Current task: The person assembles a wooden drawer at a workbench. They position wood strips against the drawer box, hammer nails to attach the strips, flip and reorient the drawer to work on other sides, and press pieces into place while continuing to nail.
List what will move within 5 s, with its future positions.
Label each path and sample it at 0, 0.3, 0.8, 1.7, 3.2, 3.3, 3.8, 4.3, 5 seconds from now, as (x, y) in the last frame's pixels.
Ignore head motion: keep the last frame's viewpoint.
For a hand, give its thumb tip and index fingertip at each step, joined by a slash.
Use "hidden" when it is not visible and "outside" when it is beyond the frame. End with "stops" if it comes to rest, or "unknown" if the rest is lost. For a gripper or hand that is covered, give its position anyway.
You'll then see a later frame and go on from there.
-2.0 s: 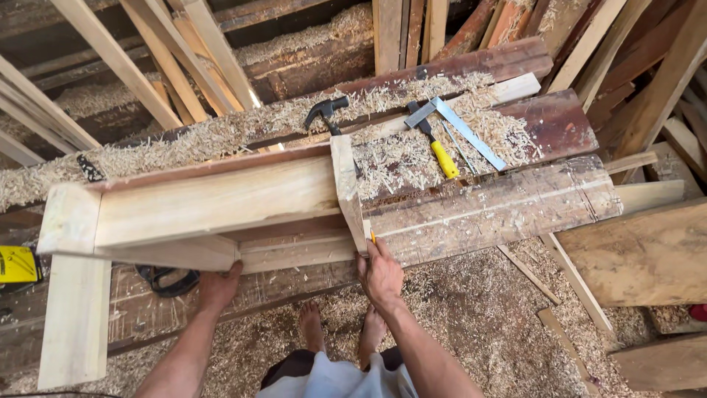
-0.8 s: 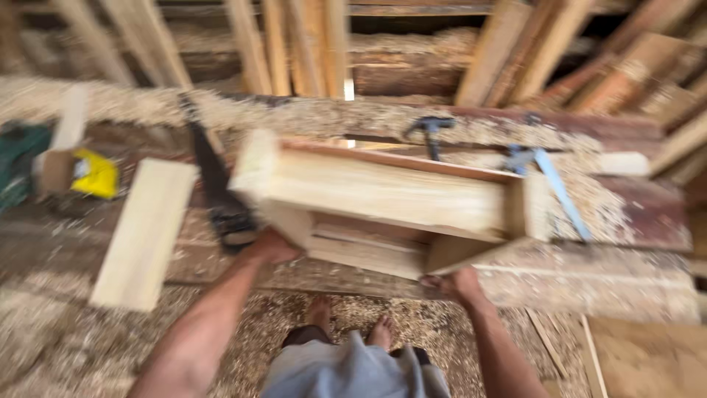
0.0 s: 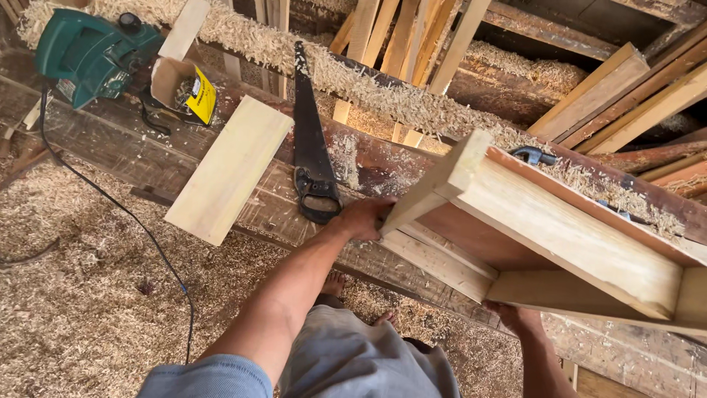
wooden drawer box: (541, 238) (538, 243) (543, 244) (537, 240) (452, 215) (461, 216) (478, 224) (526, 221) (512, 177)
left hand: (385, 239)/(401, 209) (383, 243)/(401, 209) (382, 243)/(398, 213) (381, 242)/(396, 212) (374, 242)/(369, 227) (376, 241)/(374, 220) (386, 239)/(381, 216) (419, 237)/(397, 197) (427, 192)/(425, 144)
right hand: (483, 304)/(488, 297) (484, 304)/(491, 297) (482, 306)/(495, 294) (484, 307)/(489, 299) (499, 295)/(492, 295) (509, 291)/(495, 290) (505, 300)/(496, 303) (488, 302)/(497, 297) (560, 254)/(553, 249)

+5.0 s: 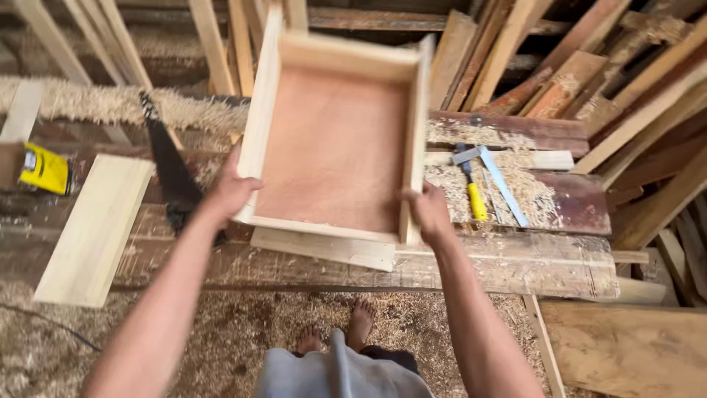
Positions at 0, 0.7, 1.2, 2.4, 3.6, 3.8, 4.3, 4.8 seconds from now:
wooden drawer box: (335, 142) (349, 118) (361, 102) (352, 84) (359, 144) (354, 164) (351, 172) (359, 163)
orange pencil: hidden hidden (451, 117) (427, 142) (454, 189) (444, 209) (444, 198) (437, 190)
left hand: (264, 180)/(249, 138) (249, 52)/(244, 94) (360, 97)/(313, 79) (354, 63)/(328, 18) (361, 135)/(317, 119) (359, 168)/(317, 148) (347, 182)/(318, 157) (354, 175)/(326, 146)
right hand: (403, 195)/(406, 194) (458, 103)/(444, 129) (453, 129)/(449, 109) (424, 159)/(431, 126) (443, 184)/(440, 175) (433, 197)/(428, 187) (439, 181)/(428, 179) (430, 173)/(422, 173)

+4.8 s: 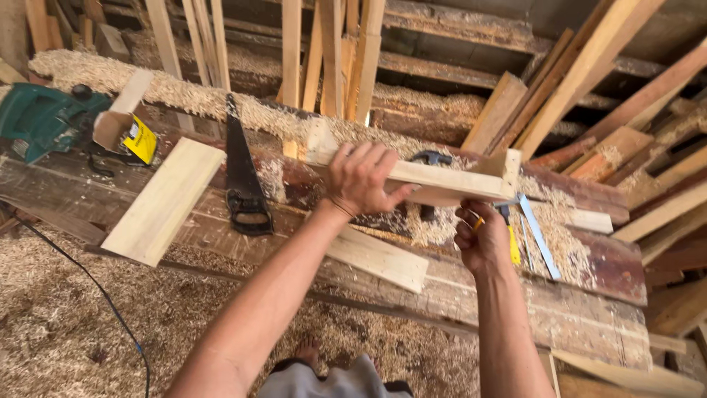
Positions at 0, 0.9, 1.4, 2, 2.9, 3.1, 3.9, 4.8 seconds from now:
wooden drawer box: (418, 180) (428, 156) (419, 140) (414, 152) (393, 185) (376, 143) (363, 125) (353, 140)
claw hammer: (428, 208) (428, 208) (428, 208) (428, 208) (428, 208) (428, 208) (441, 215) (430, 191)
orange pencil: (478, 222) (460, 208) (461, 226) (461, 248) hidden hidden hidden hidden
left hand: (413, 188)/(390, 162) (423, 156)/(412, 123) (418, 133)/(404, 103) (420, 146)/(402, 118) (361, 197)/(362, 208) (354, 158)/(353, 168) (334, 139)/(342, 136) (323, 169)/(330, 158)
right hand: (474, 205)/(466, 204) (469, 187)/(458, 188) (375, 286)/(393, 248) (447, 240)/(443, 241) (500, 171)/(469, 177) (471, 161)/(451, 163) (436, 234)/(446, 238) (412, 201)/(432, 199)

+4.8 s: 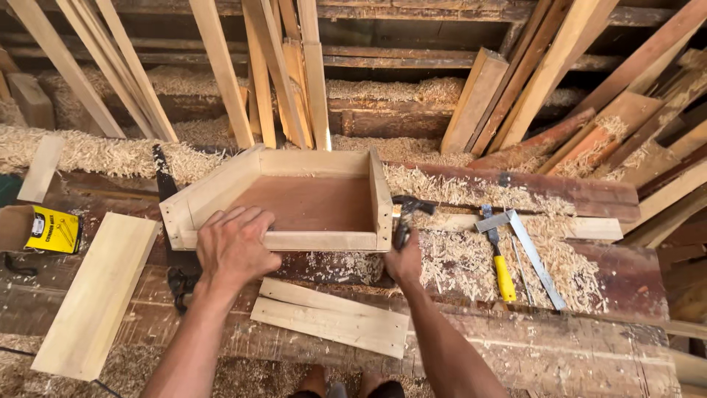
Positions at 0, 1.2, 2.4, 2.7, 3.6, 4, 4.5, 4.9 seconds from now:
wooden drawer box: (289, 202) (297, 229) (309, 245) (308, 240) (307, 250) stops
small metal nail: hidden hidden hidden hidden (340, 286) (319, 292) (350, 314) (362, 319)
left hand: (256, 248)/(262, 234) (270, 298)/(270, 289) (318, 333)/(302, 313) (311, 330)/(302, 311) (340, 293)/(333, 271) (309, 299)/(312, 280) (338, 324)/(341, 320) (355, 327)/(358, 318)
right hand: (386, 233)/(410, 225) (441, 252)/(439, 253) (433, 293)/(433, 291) (447, 286)/(451, 288) (404, 265)/(405, 262) (335, 293)/(329, 279) (425, 333)/(417, 318) (429, 309)/(430, 306)

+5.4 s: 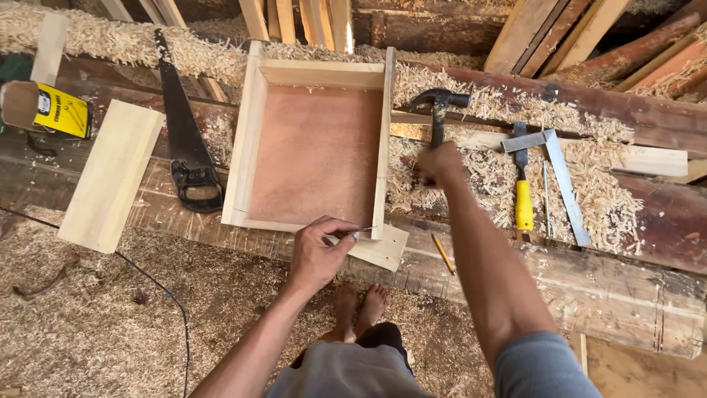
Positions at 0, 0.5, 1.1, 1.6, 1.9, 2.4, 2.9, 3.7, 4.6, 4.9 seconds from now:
claw hammer: (437, 127) (559, 306) (585, 366) (551, 340) (550, 340) (558, 338) (550, 333) (552, 334) (552, 307) (520, 280)
small metal nail: (361, 230) (482, 277) (494, 279) (502, 279) (502, 280) (516, 289) (516, 289) (517, 288) hidden hidden
left hand: (351, 238)/(356, 228) (477, 286)/(478, 279) (505, 277)/(504, 266) (496, 281)/(501, 268) (497, 284)/(504, 266) (499, 286)/(506, 266) (502, 284)/(510, 262) (506, 284)/(506, 276) (492, 280)/(505, 268) (374, 259)/(375, 244)
right hand: (421, 158)/(424, 161) (526, 311)/(535, 312) (544, 375)/(552, 375) (532, 338)/(528, 346) (533, 345)/(526, 350) (538, 342)/(533, 341) (531, 328)/(528, 329) (536, 334)/(523, 346) (532, 308)/(539, 320) (513, 278)/(536, 277)

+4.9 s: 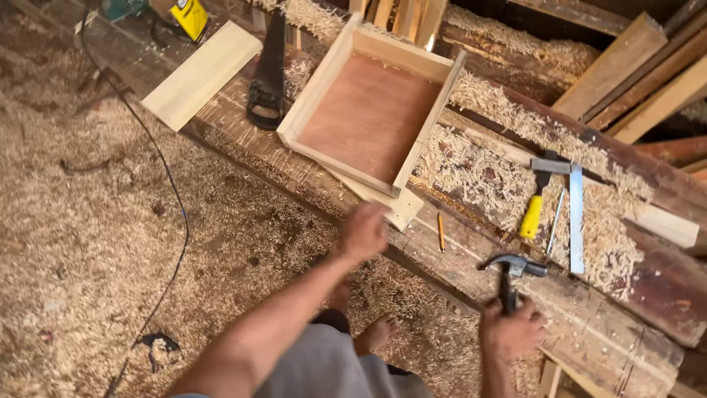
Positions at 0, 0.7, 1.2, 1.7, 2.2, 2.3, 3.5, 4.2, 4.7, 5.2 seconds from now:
narrow wood strip with nail holes: (381, 197) (362, 202) (354, 221) (357, 226) (394, 245) (422, 259) (395, 251) (398, 248) stops
claw hammer: (507, 290) (504, 297) (504, 297) (504, 297) (504, 297) (504, 297) (522, 314) (480, 301) (498, 312) (499, 315)
orange pencil: (441, 231) (441, 231) (441, 231) (441, 231) (542, 284) (557, 315) (559, 322) stops
left hand: (385, 221)/(391, 209) (356, 187)/(373, 173) (368, 235)/(378, 208) (374, 230)/(386, 215) (419, 249)/(416, 232) (441, 260)/(438, 241) (452, 266)/(470, 257) (457, 261)/(466, 257) (460, 267)/(465, 264) (466, 272)/(467, 270)
right hand: (500, 294)/(523, 301) (385, 248)/(411, 211) (408, 265)/(417, 242) (446, 250)/(448, 249) (532, 297)/(539, 292) (546, 321)/(546, 324) (501, 313)/(506, 324) (469, 300)/(468, 307) (485, 316)/(483, 321) (482, 319)/(490, 317)

